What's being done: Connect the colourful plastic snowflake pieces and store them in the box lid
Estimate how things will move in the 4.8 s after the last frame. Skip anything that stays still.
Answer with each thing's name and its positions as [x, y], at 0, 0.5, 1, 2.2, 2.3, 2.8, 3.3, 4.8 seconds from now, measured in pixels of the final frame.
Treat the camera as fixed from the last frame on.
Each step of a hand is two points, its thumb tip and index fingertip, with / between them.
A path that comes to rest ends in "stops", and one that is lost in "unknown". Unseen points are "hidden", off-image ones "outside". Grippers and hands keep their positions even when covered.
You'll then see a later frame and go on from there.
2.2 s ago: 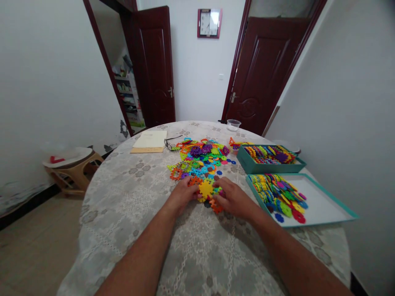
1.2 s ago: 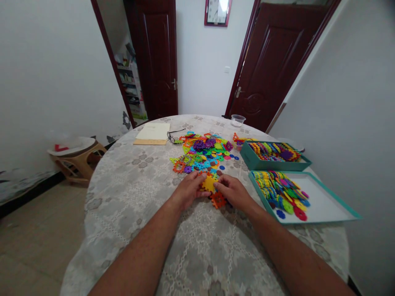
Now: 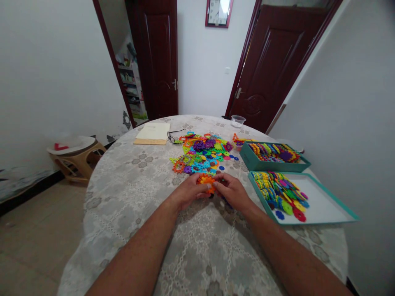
orange snowflake piece: [206, 181] [193, 174] [196, 177] hidden hidden hidden hidden hidden
stack of colourful snowflake pieces: [206, 183] [194, 176] [196, 178] [196, 177] [199, 178] [205, 178] [211, 186] [270, 152]
left hand: [213, 185]/[210, 179] [197, 174]/[195, 169] [202, 176]/[200, 171] [200, 176]/[197, 171] [202, 175]/[200, 171] [211, 182]/[209, 173] [211, 194]/[215, 172] [189, 172]/[190, 165]
right hand: [214, 182]/[212, 180] [213, 187]/[211, 180] [223, 173]/[221, 174] [218, 180]/[218, 170] [218, 181]/[218, 167] [210, 188]/[211, 168] [214, 196]/[209, 185] [269, 153]/[268, 148]

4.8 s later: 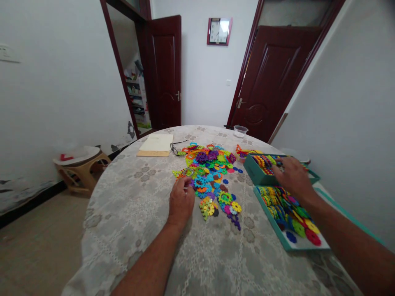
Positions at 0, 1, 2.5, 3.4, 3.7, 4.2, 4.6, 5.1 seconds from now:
orange square frame piece: hidden hidden [218, 242] [218, 242] [218, 242] [220, 239] [228, 215] [217, 211]
bunch of colourful snowflake pieces: hidden hidden hidden [217, 206] [214, 205] [200, 194] [209, 202] [216, 211]
left hand: [192, 187]/[193, 180] [197, 170]/[197, 170] [210, 207]/[212, 202] [216, 210]/[218, 208] [212, 207]/[217, 202] [200, 195]/[199, 189] [207, 201]/[206, 193] [219, 215]/[218, 198]
right hand: [274, 167]/[274, 161] [217, 216]/[223, 193] [237, 196]/[236, 199] [223, 210]/[222, 206] [223, 212]/[222, 203] [223, 253]/[213, 233] [230, 226]/[227, 210] [218, 221]/[216, 207]

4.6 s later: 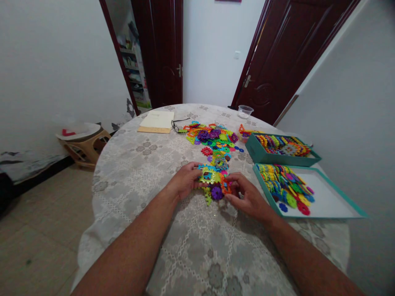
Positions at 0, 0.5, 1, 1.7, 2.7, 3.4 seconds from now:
orange square frame piece: [226, 186] [216, 183] [201, 170] hidden hidden hidden
bunch of colourful snowflake pieces: [209, 174] [215, 182] [199, 171] [202, 175] [197, 174] [212, 179]
left hand: [207, 173]/[206, 167] [218, 185]/[218, 171] [202, 171]/[201, 162] [210, 171]/[206, 169] [200, 167]/[200, 165] [212, 187]/[219, 171]
right hand: [227, 195]/[225, 181] [216, 191]/[215, 179] [215, 201]/[215, 194] [228, 179]/[226, 180] [222, 182]/[220, 180] [216, 190]/[212, 185]

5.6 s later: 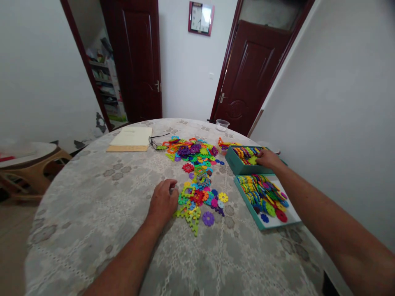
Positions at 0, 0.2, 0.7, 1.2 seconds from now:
left hand: [175, 189]/[177, 185] [175, 190]/[178, 186] [180, 201]/[187, 191] [179, 191]/[182, 192]
right hand: [258, 161]/[257, 158] [258, 160]/[258, 159] [224, 176]/[222, 174] [203, 195]/[201, 196]

